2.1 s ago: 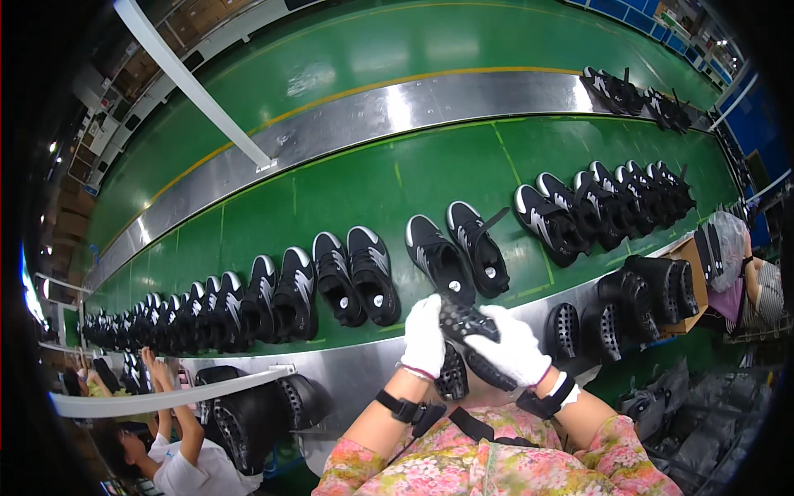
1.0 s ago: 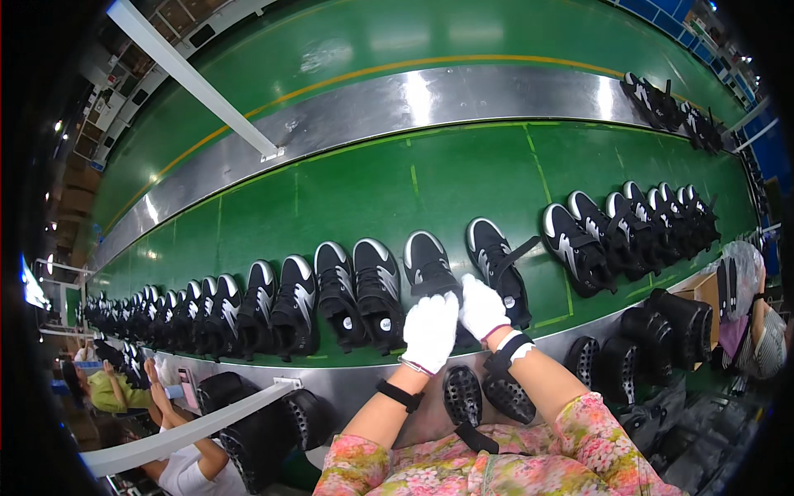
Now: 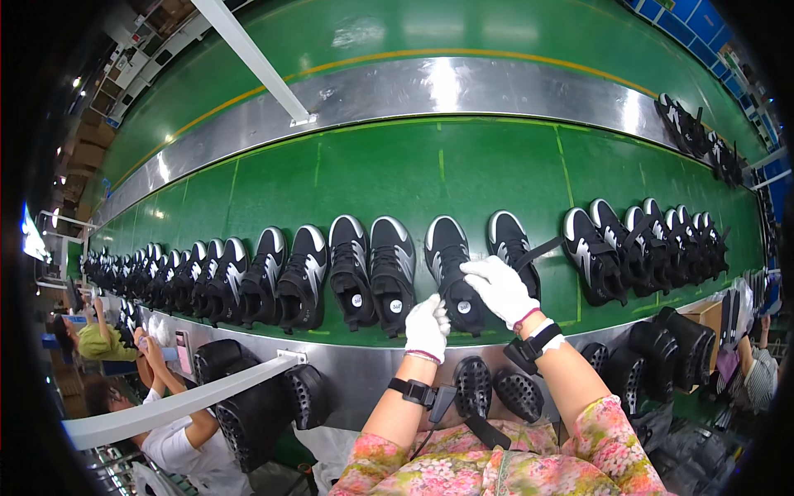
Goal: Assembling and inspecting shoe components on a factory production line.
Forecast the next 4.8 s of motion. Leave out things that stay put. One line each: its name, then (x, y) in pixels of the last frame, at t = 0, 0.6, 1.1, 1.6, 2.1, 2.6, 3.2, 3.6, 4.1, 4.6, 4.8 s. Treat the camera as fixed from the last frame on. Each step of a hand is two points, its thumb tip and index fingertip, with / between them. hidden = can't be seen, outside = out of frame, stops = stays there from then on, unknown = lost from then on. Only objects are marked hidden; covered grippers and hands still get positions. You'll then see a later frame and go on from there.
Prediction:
black and silver sneaker: (452, 273) (479, 301) stops
black perforated shoe insert: (519, 394) (519, 394) (523, 391) (521, 388) (527, 386) (533, 384) (534, 384) (532, 357) (538, 344) stops
left hand: (435, 293)/(437, 300) (436, 302)/(416, 285) (468, 367)/(462, 348) (470, 364)/(464, 345) (588, 440)/(597, 428) (589, 443)/(583, 442) (578, 438)/(587, 432) (550, 413)/(549, 403) (573, 443)/(562, 429) (565, 436)/(557, 420) (562, 441)/(555, 419)
right hand: (471, 280)/(467, 270) (508, 325)/(509, 316) (537, 419)/(532, 411) (529, 421)/(530, 414) unknown

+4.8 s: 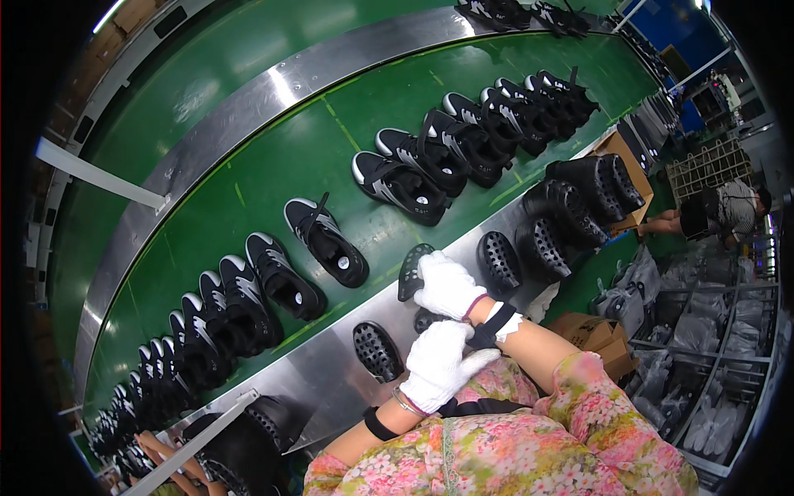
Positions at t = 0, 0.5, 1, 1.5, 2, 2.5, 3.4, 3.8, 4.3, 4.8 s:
black and silver sneaker: (326, 242) (326, 242) (326, 242) (326, 242) (326, 242) (262, 239) (269, 244) (285, 243) (284, 261) (296, 262)
black perforated shoe insert: (414, 270) (417, 264) (407, 256) (354, 306) (345, 307) (350, 274) (322, 263) hidden hidden hidden
left hand: (492, 352)/(468, 335) (487, 347)/(475, 337) (465, 340)/(459, 339) (316, 299)/(343, 271) (313, 283)/(324, 285) (317, 259)/(304, 248) (317, 268)/(307, 265) (324, 271)/(320, 268) (323, 290)/(309, 277) (312, 290)/(303, 282)
right hand: (420, 291)/(426, 271) (420, 287)/(427, 265) (420, 282)/(420, 267) (395, 334)/(377, 323) (357, 326)/(354, 292) (363, 279)/(368, 261) (327, 280)/(328, 250) (336, 267)/(341, 250) (299, 246)/(304, 245) (340, 268)/(349, 261)

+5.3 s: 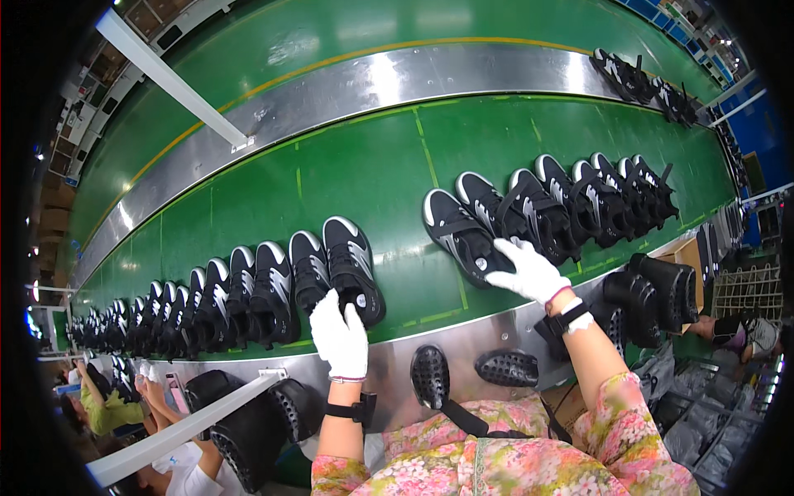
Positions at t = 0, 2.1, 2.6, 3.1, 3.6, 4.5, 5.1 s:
black and silver sneaker: (352, 267) (337, 278) stops
black and silver sneaker: (462, 236) (426, 251) (410, 241) (396, 242) (398, 246) (397, 267) (402, 272)
black and silver sneaker: (489, 211) (462, 248) stops
black perforated shoe insert: (429, 376) (480, 313) (435, 276) hidden hidden hidden hidden
left hand: (350, 306)/(335, 290) (438, 291)/(430, 267) (429, 271)/(422, 265) (421, 261)/(412, 256) (430, 283)/(428, 278) (370, 280)/(379, 288) (395, 308)/(383, 296)
right hand: (492, 278)/(502, 242) (491, 339)/(501, 314) (428, 291)/(445, 279) (424, 298)/(431, 277) (426, 274)/(435, 261) (421, 269)/(416, 261) (437, 256)/(436, 243)

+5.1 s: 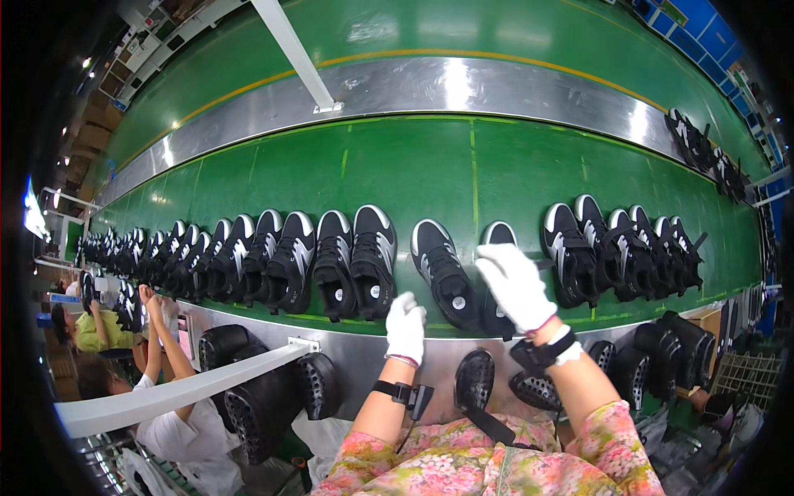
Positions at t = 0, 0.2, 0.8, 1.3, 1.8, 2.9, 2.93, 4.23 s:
black and silver sneaker: (499, 242) (499, 242) (499, 242) (499, 242) (499, 242) (485, 266) (484, 266) (474, 272)
black perforated shoe insert: (535, 391) (535, 391) (551, 392) (554, 382) (564, 387) (517, 337) (513, 332) hidden
left hand: (422, 308)/(412, 293) (449, 301)/(424, 277) (412, 298)/(391, 285) (458, 343)/(450, 324) (512, 365)/(503, 334) (487, 292)/(480, 280) (487, 293)/(480, 280) (473, 310)/(473, 292)
right hand: (483, 266)/(484, 254) (555, 296)/(555, 284) (564, 414)/(557, 405) (551, 406)/(549, 400) (565, 414)/(563, 405) (519, 349)/(525, 331) (515, 343)/(523, 326) (484, 251)/(485, 252)

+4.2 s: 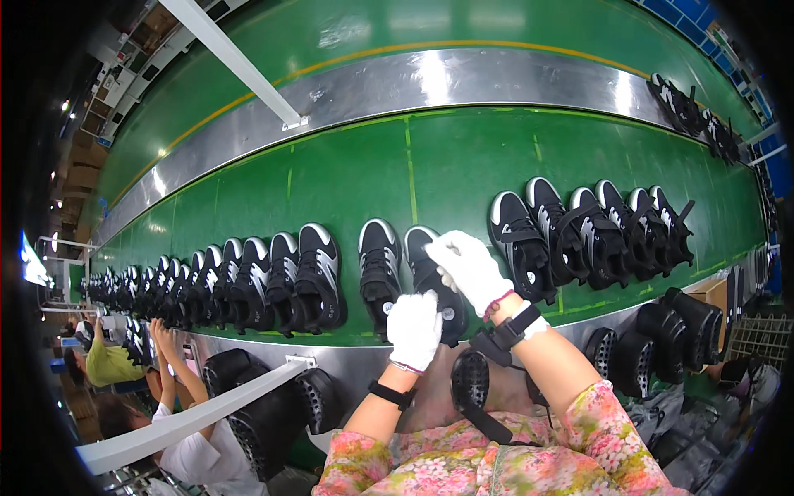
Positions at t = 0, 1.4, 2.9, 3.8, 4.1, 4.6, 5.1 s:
black and silver sneaker: (521, 246) (521, 246) (516, 247) (502, 256) (505, 259) (503, 272) (513, 277)
black perforated shoe insert: (469, 379) (480, 377) (545, 298) hidden hidden hidden hidden
left hand: (437, 313)/(433, 295) (475, 372)/(453, 357) (522, 278)/(516, 266) (507, 296)/(509, 277) (507, 301)/(505, 281) (469, 284)/(471, 287) (476, 312)/(467, 301)
right hand: (432, 253)/(436, 253) (491, 412)/(493, 404) (543, 306)/(559, 294) (524, 283)/(523, 265) (520, 275)/(515, 265) (518, 277)/(512, 267) (562, 284)/(559, 274)

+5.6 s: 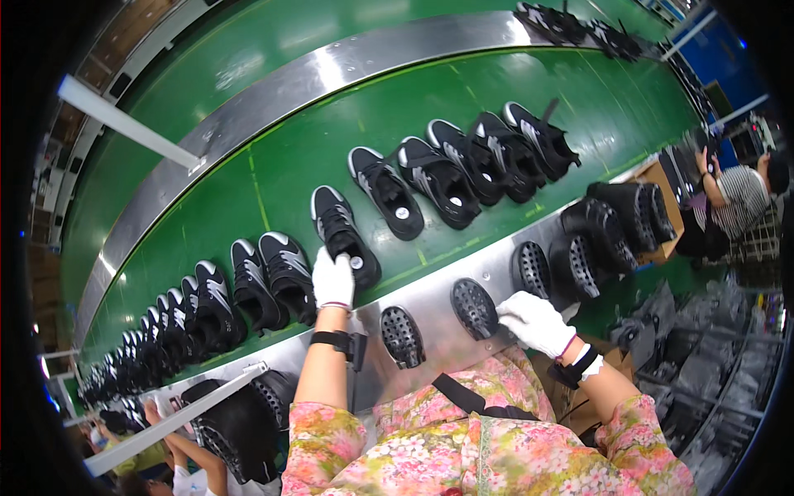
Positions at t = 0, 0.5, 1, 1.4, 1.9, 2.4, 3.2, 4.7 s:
black and silver sneaker: (386, 192) (386, 192) (386, 192) (377, 178) (384, 202) (386, 207) (383, 225) (377, 228)
black perforated shoe insert: (474, 308) (480, 309) (443, 262) (450, 226) (412, 232) hidden hidden hidden
black perforated shoe insert: (402, 336) (402, 336) (402, 336) (402, 336) (402, 336) (402, 336) (402, 336) (443, 323)
left hand: (342, 255)/(328, 248) (373, 280)/(356, 262) (421, 243)/(430, 242) (404, 206)/(392, 191) (401, 225)/(393, 221) (402, 239)/(398, 232) (377, 251)/(369, 239) (415, 307)/(411, 310)
right hand: (506, 317)/(503, 308) (495, 335)/(491, 329) (446, 291)/(456, 251) (459, 255)/(467, 226) (419, 243)/(425, 225) (407, 236)/(412, 220) (407, 218)/(410, 220) (473, 346)/(468, 331)

